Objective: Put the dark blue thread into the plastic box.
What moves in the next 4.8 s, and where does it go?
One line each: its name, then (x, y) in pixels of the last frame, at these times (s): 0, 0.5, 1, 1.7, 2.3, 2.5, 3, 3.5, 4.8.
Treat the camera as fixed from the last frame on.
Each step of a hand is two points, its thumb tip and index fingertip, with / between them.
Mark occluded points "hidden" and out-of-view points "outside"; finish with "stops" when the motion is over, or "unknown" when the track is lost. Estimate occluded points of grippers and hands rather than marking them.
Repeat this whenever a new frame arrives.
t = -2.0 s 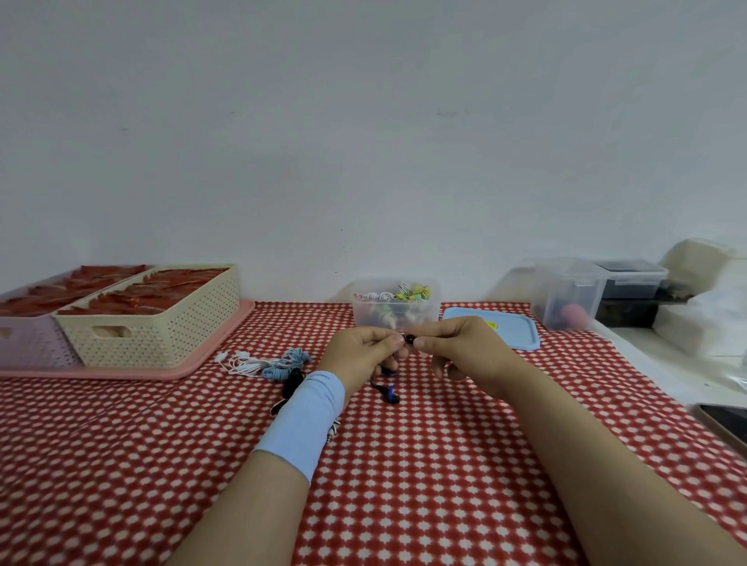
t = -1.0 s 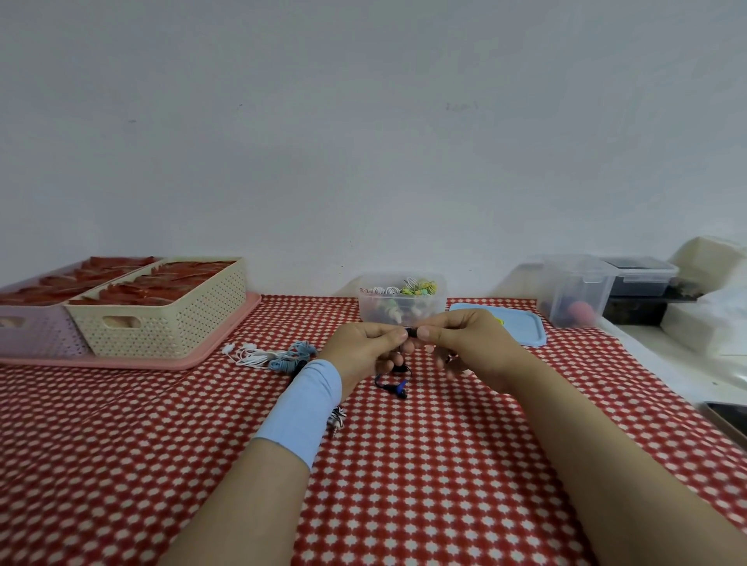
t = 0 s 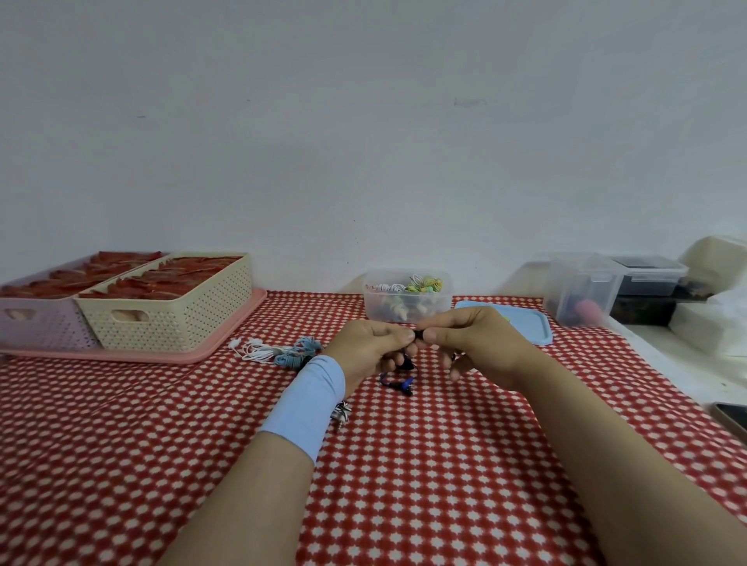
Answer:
black earbud tip: (419, 335) (420, 343) (425, 332) (424, 338) (429, 339) (426, 336) (420, 329) (413, 320) (414, 312)
left hand: (411, 335)/(418, 341) (413, 344)/(420, 345) (418, 336)/(428, 333) (415, 339)/(423, 338) (421, 341)/(428, 340) (418, 338)/(424, 339) (414, 333)/(421, 336) (406, 326)/(416, 325) (406, 315)/(412, 307)
right hand: (426, 334)/(415, 329) (424, 343)/(416, 340) (430, 332)/(421, 329) (429, 337)/(418, 332) (431, 338)/(421, 337) (429, 334)/(423, 332) (424, 333)/(418, 330) (419, 320)/(413, 318) (418, 312)/(415, 322)

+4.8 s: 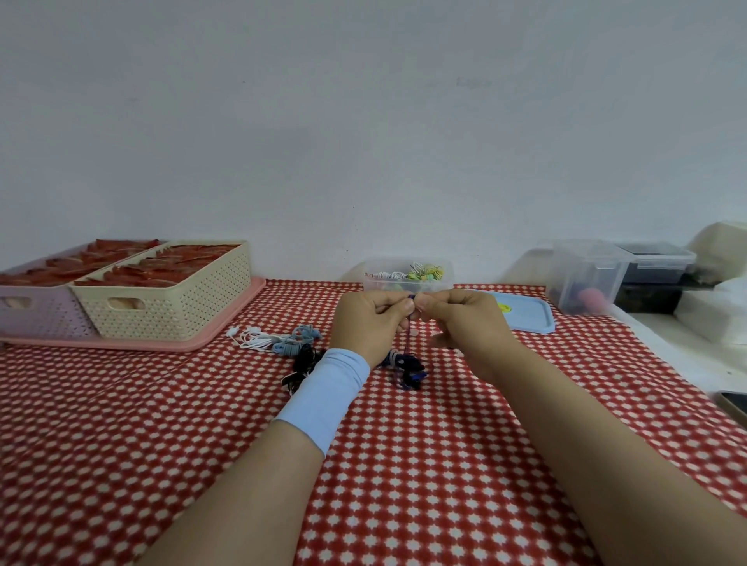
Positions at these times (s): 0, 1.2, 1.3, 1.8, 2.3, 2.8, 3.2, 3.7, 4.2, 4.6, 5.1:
black earbud tip: (413, 299) (418, 304) (417, 305) (436, 330) (452, 351) (452, 352) (452, 352) hidden hidden hidden hidden
left hand: (405, 302)/(412, 294) (408, 311)/(417, 304) (409, 311)/(417, 305) (406, 316)/(416, 310) (407, 317)/(416, 310) (405, 315)/(416, 309) (407, 316)/(417, 310) (412, 320)/(420, 313) (417, 319)/(428, 311) (423, 319)/(439, 314) (418, 316)/(429, 313)
right hand: (417, 299)/(414, 309) (425, 301)/(418, 303) (423, 304)/(416, 304) (442, 343)/(447, 344) (451, 340)/(445, 342) (428, 320)/(425, 316) (429, 308)/(424, 309) (427, 315)/(416, 314) (432, 316)/(421, 316) (438, 316)/(425, 314) (433, 311)/(423, 309)

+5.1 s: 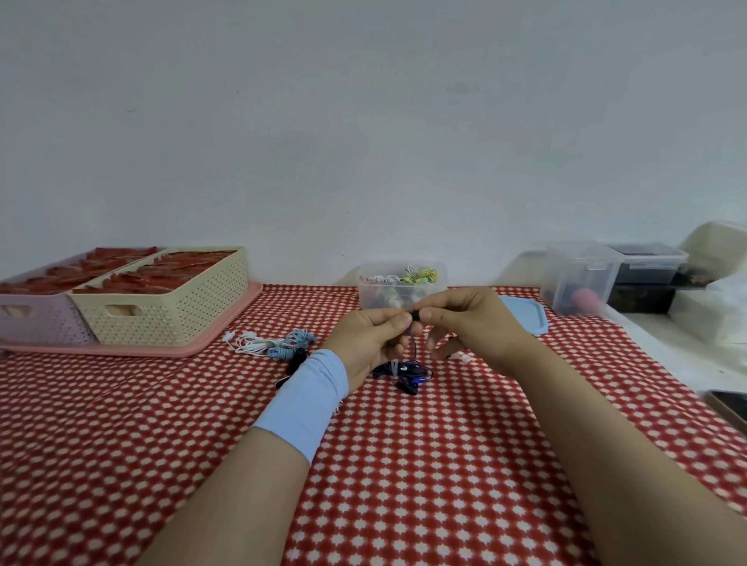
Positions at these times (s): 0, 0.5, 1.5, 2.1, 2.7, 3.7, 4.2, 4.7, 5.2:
black earbud tip: (416, 315) (412, 315) (415, 321) (416, 323) (419, 327) (418, 332) (416, 325) (422, 336) (410, 315)
left hand: (409, 319)/(420, 316) (410, 322)/(412, 317) (413, 325)/(412, 322) (407, 328)/(414, 322) (416, 332)/(420, 326) (414, 334)/(421, 335) (409, 327)/(416, 326) (415, 334)/(419, 327) (403, 316)/(412, 321)
right hand: (423, 314)/(414, 312) (416, 320)/(410, 314) (418, 324)/(410, 317) (422, 322)/(410, 317) (420, 331)/(409, 327) (420, 333)/(409, 332) (421, 324)/(409, 321) (424, 338)/(417, 335) (415, 310)/(409, 314)

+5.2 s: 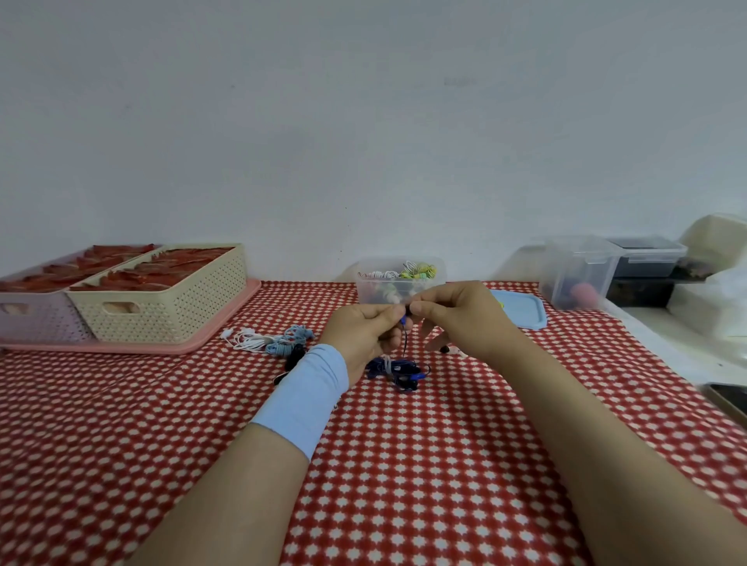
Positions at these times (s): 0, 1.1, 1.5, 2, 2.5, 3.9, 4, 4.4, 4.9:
black earbud tip: (409, 310) (409, 301) (407, 305) (416, 311) (416, 309) (419, 313) (416, 315) (416, 322) (420, 320)
left hand: (401, 312)/(411, 316) (398, 308)/(410, 296) (394, 312)/(401, 303) (401, 315)/(411, 307) (399, 315)/(409, 306) (406, 316)/(415, 309) (405, 320)/(414, 311) (407, 324)/(413, 316) (407, 326)/(413, 318)
right hand: (413, 305)/(408, 310) (414, 299)/(408, 304) (413, 309)/(405, 302) (419, 319)/(413, 311) (422, 315)/(415, 308) (426, 319)/(409, 311) (424, 320)/(409, 313) stops

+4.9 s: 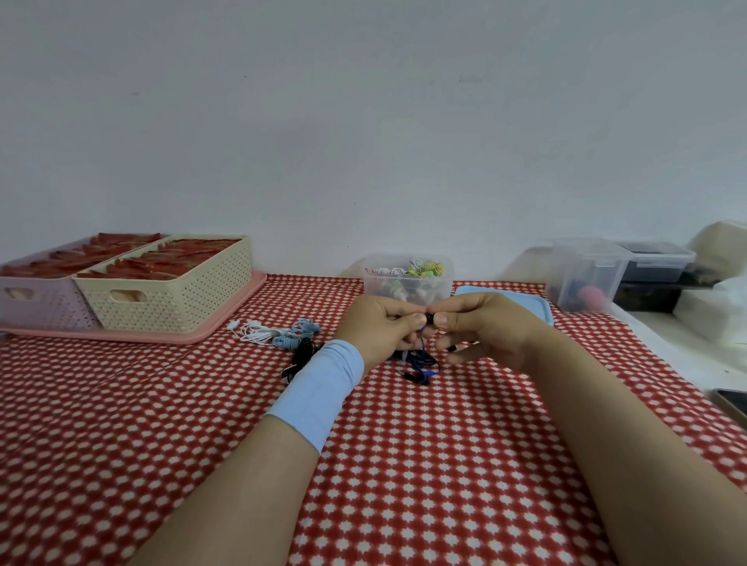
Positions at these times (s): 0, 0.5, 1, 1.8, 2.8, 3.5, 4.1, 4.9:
black earbud tip: (430, 317) (420, 314) (418, 293) (422, 301) (428, 311) (427, 323) (419, 311) (427, 311)
left hand: (416, 322)/(422, 315) (410, 319)/(416, 313) (411, 299)/(416, 289) (415, 305)/(424, 298) (418, 311)/(430, 309) (420, 324)/(434, 327) (414, 314)/(424, 312) (421, 315)/(427, 310)
right hand: (433, 322)/(422, 318) (424, 311)/(421, 317) (423, 292)/(422, 305) (429, 308)/(419, 294) (433, 312)/(424, 310) (430, 320)/(426, 316) (427, 307)/(418, 307) (430, 310)/(424, 305)

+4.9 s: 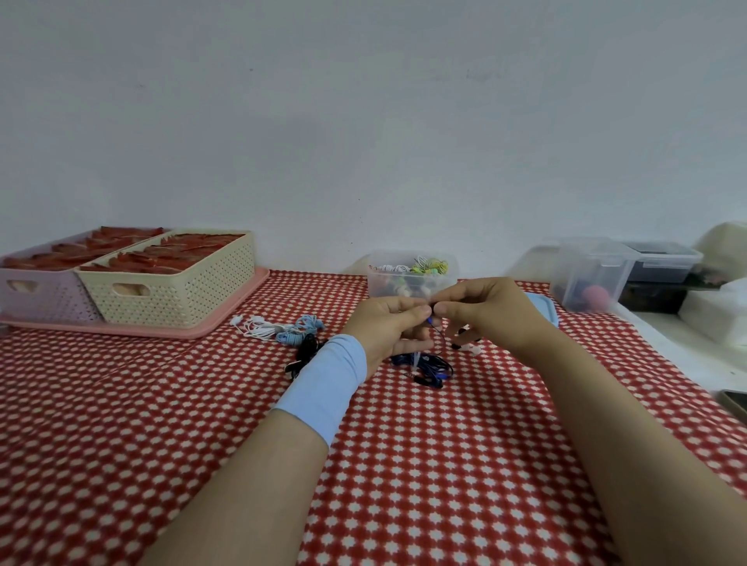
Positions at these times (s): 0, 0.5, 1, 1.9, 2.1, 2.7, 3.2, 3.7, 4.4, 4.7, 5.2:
dark blue corded earphones: (426, 365) (425, 365) (428, 366) (425, 363) (425, 363) (421, 360) (434, 362) (421, 366) (428, 361) (457, 369) (416, 358)
black earbud tip: (433, 308) (436, 309) (430, 316) (425, 312) (423, 311) (385, 316) hidden hidden hidden hidden hidden
left hand: (427, 312)/(433, 307) (426, 312)/(436, 308) (424, 320)/(431, 316) (432, 326)/(431, 311) (430, 325)/(429, 309) (392, 321)/(393, 310) (458, 366)/(457, 352) (424, 370)/(446, 365) (430, 343)/(452, 342) (467, 365)/(467, 359) (424, 298)/(431, 292)
right hand: (436, 307)/(430, 302) (441, 308)/(432, 310) (433, 313)/(426, 314) (454, 317)/(452, 317) (446, 310)/(442, 311) (435, 321)/(435, 322) (444, 322)/(442, 328) (441, 324)/(441, 326) (445, 295)/(440, 299) (447, 295)/(442, 296) (443, 295)/(428, 295)

